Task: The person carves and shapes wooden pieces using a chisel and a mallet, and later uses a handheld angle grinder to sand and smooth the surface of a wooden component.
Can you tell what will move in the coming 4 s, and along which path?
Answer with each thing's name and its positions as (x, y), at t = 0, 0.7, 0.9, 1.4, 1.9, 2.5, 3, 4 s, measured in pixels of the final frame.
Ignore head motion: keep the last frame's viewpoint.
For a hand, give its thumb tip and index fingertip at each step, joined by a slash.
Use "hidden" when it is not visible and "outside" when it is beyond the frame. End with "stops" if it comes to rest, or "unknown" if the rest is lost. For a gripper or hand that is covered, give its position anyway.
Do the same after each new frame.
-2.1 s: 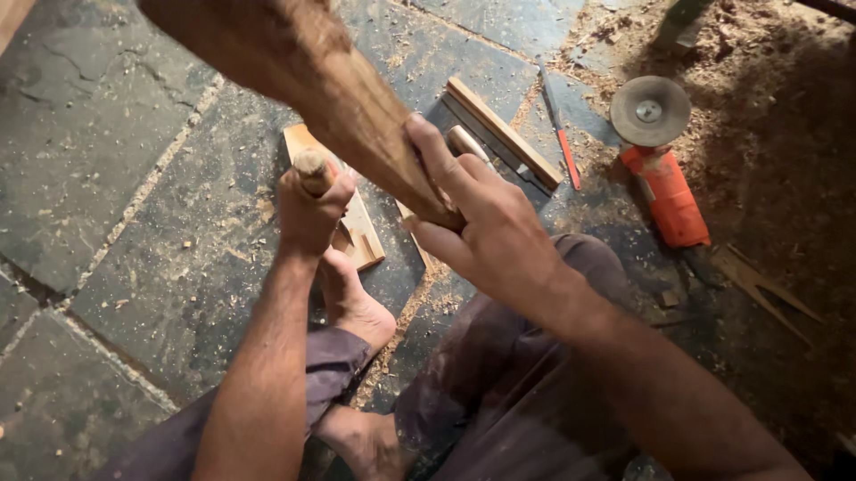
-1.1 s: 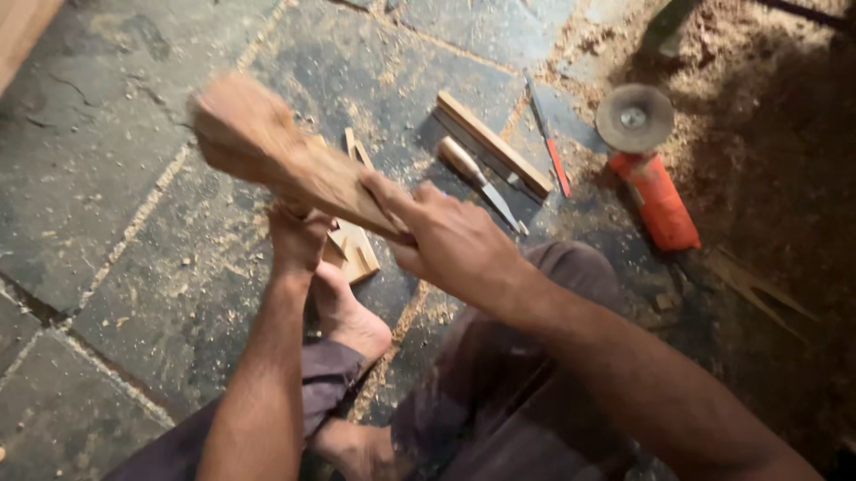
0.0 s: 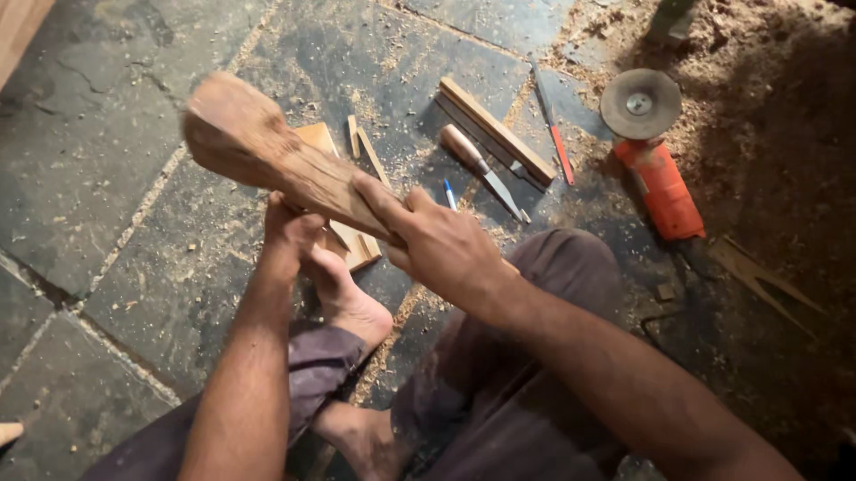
wooden mallet: (310, 171) (440, 187) (449, 186) stops
chisel with pale wooden handle: (325, 228) (258, 190) (253, 189) (246, 185) (262, 170) hidden hidden hidden
left hand: (329, 204)/(322, 190) (264, 158)/(254, 168) (248, 152)/(230, 162) (240, 148)/(225, 164) (271, 133)/(251, 136) (360, 165)/(358, 167) (365, 178)/(341, 147) (366, 179)/(352, 159)
right hand: (381, 245)/(361, 176) (455, 222)/(444, 194) (370, 259)/(356, 226) (345, 259)/(338, 251) (359, 227)/(348, 217) (246, 105)/(258, 92) (158, 155)/(268, 177) (169, 128)/(272, 163)

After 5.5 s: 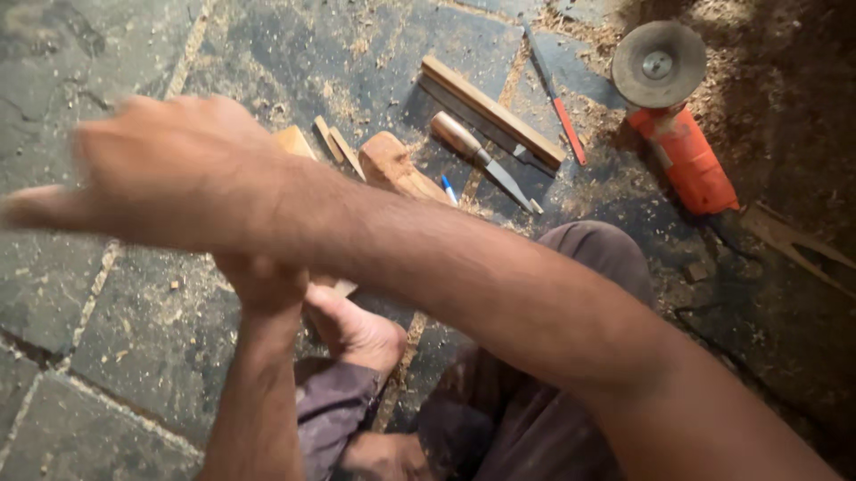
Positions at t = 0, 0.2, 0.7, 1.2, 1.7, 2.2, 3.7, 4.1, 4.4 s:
left hand: (305, 215)/(273, 200) (310, 222)/(280, 207) (316, 221)/(283, 200) (304, 211)/(261, 187) (301, 210)/(255, 188) (300, 213)/(247, 190) (310, 219)/(278, 201) (313, 220)/(283, 204) (306, 206)/(286, 200)
right hand: (25, 219)/(167, 209) outside/(146, 194) (64, 235)/(193, 233) (30, 215)/(179, 217) (36, 204)/(178, 208) (76, 209)/(195, 216) (103, 215)/(217, 225) (102, 212)/(212, 224) (149, 216)/(245, 232)

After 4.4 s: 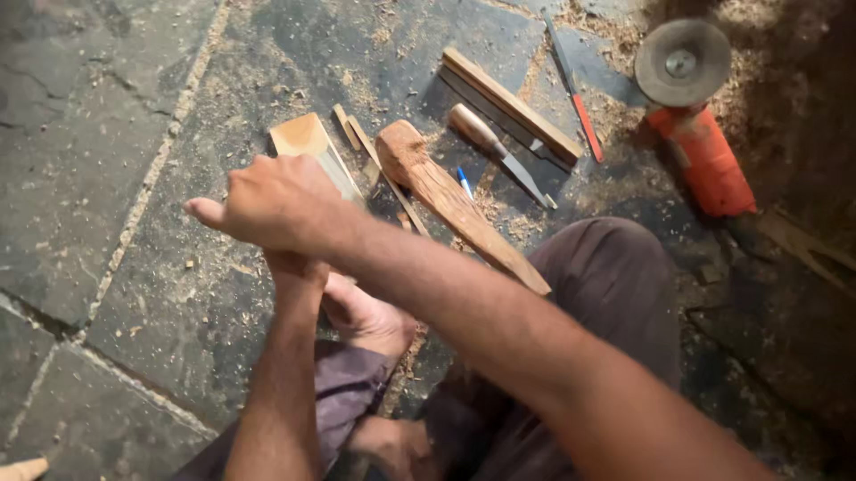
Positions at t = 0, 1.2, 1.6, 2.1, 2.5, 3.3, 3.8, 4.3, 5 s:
chisel with pale wooden handle: hidden (387, 206) (386, 236) stops
wide wooden block with mortise holes: (321, 160) (321, 160) (321, 160) (321, 160) (321, 160) (321, 160) (321, 160) (244, 236) (165, 306)
short flat wooden slat: hidden (343, 234) (346, 235) (334, 282) (321, 308) (434, 299) (413, 222) (407, 216) (397, 223)
left hand: (324, 203)/(305, 196) (312, 237)/(314, 240) (312, 251)/(305, 231) (285, 291)/(274, 257) (272, 288)/(275, 268) (392, 254)/(392, 242) (412, 240)/(398, 220) (369, 227)/(316, 218) (371, 284)/(316, 247)
right hand: (179, 209)/(266, 226) (420, 269)/(416, 238) (483, 254)/(498, 238) (475, 266)/(484, 262) (447, 360)/(462, 343) (417, 294)/(431, 245) (411, 216)/(435, 157) (419, 212)/(440, 162) (408, 232)/(426, 187)

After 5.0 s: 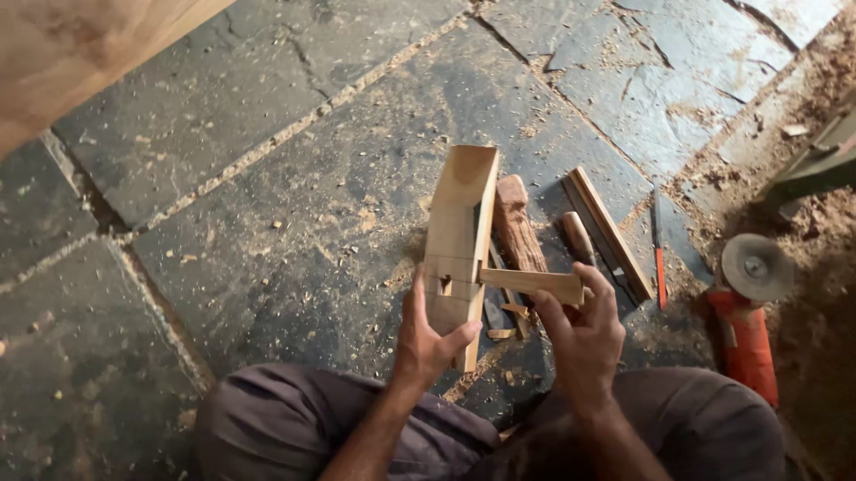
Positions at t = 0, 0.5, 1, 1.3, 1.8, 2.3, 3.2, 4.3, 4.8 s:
wide wooden block with mortise holes: (457, 254) (460, 247) (467, 243) (469, 242) (476, 239) (439, 221) (494, 247) (499, 254) (458, 275)
short flat wooden slat: (532, 283) (531, 287) (534, 293) (530, 298) (523, 305) (518, 301) (526, 324) (526, 324) (508, 333)
left hand: (476, 326)/(413, 265) (477, 329)/(415, 262) (477, 333)/(417, 260) (479, 333)/(415, 258) (470, 335)/(413, 255) (450, 315)/(379, 245) (468, 348)/(425, 260) (471, 352)/(444, 266) (429, 292)/(423, 304)
right hand: (544, 296)/(580, 267) (544, 301)/(571, 270) (537, 308)/(565, 284) (535, 315)/(568, 294) (517, 326)/(526, 295) (540, 317)/(534, 304) (541, 304)/(529, 333) (545, 294)/(524, 321) (513, 330)/(498, 320)

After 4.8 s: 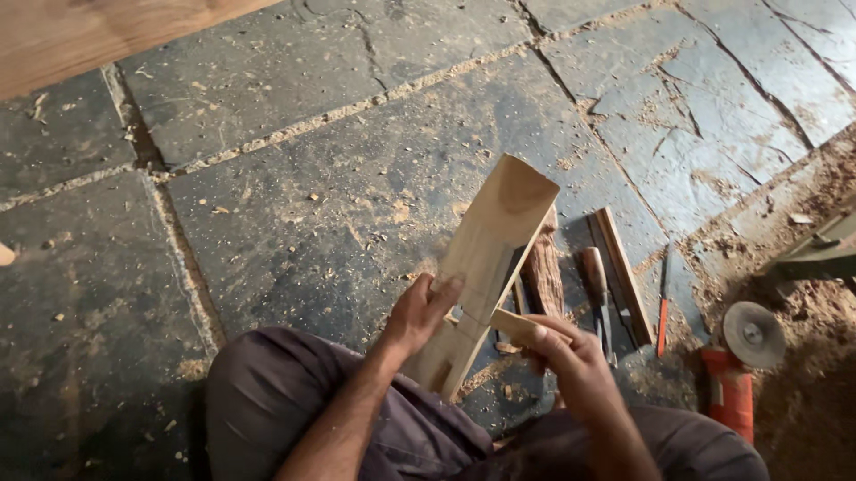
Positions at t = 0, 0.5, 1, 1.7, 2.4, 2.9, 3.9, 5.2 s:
wide wooden block with mortise holes: (481, 274) (471, 276) (460, 272) (433, 267) (458, 263) (466, 274) (477, 288) (471, 306)
short flat wooden slat: (528, 333) (511, 340) (497, 344) (493, 334) (491, 349) (517, 343) (513, 342) (492, 364)
left hand: (455, 283)/(439, 297) (442, 280)/(427, 308) (430, 270)/(416, 303) (404, 260)/(432, 279) (428, 272)/(422, 297) (427, 269)/(435, 301) (442, 283)/(436, 314) (460, 276)/(445, 304)
right hand: (536, 329)/(518, 320) (524, 340)/(505, 334) (506, 356)/(492, 351) (521, 355)/(503, 349) (517, 360)/(502, 355) (556, 351)/(537, 359) (526, 347)/(511, 356) (486, 368)/(492, 388)

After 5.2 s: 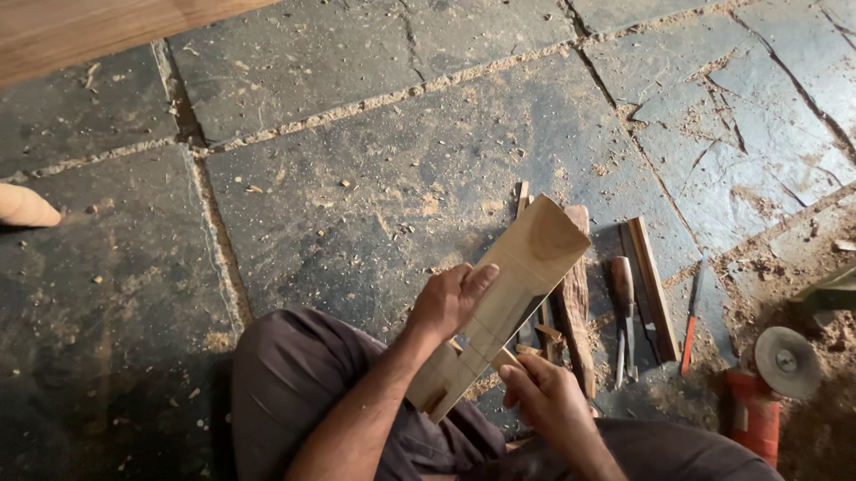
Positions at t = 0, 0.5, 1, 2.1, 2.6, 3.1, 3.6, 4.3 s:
wide wooden block with mortise holes: (495, 305) (504, 304) (465, 272) (408, 277) (416, 272) (458, 289) (467, 303) (479, 313)
short flat wooden slat: (512, 365) (522, 364) (556, 355) (465, 335) (476, 319) (483, 350) (496, 358) (498, 365)
left hand: (487, 274)/(468, 301) (490, 274)/(477, 300) (460, 253)/(455, 267) (410, 277)/(398, 230) (388, 229)/(409, 239) (440, 263)/(431, 284) (452, 272)/(441, 297) (468, 279)/(455, 296)
right hand: (507, 368)/(511, 389) (519, 371)/(527, 389) (579, 392)/(575, 388) (473, 346)/(462, 349) (495, 341)/(483, 330) (491, 357)/(487, 345) (493, 361)/(493, 358) (485, 358)/(487, 360)

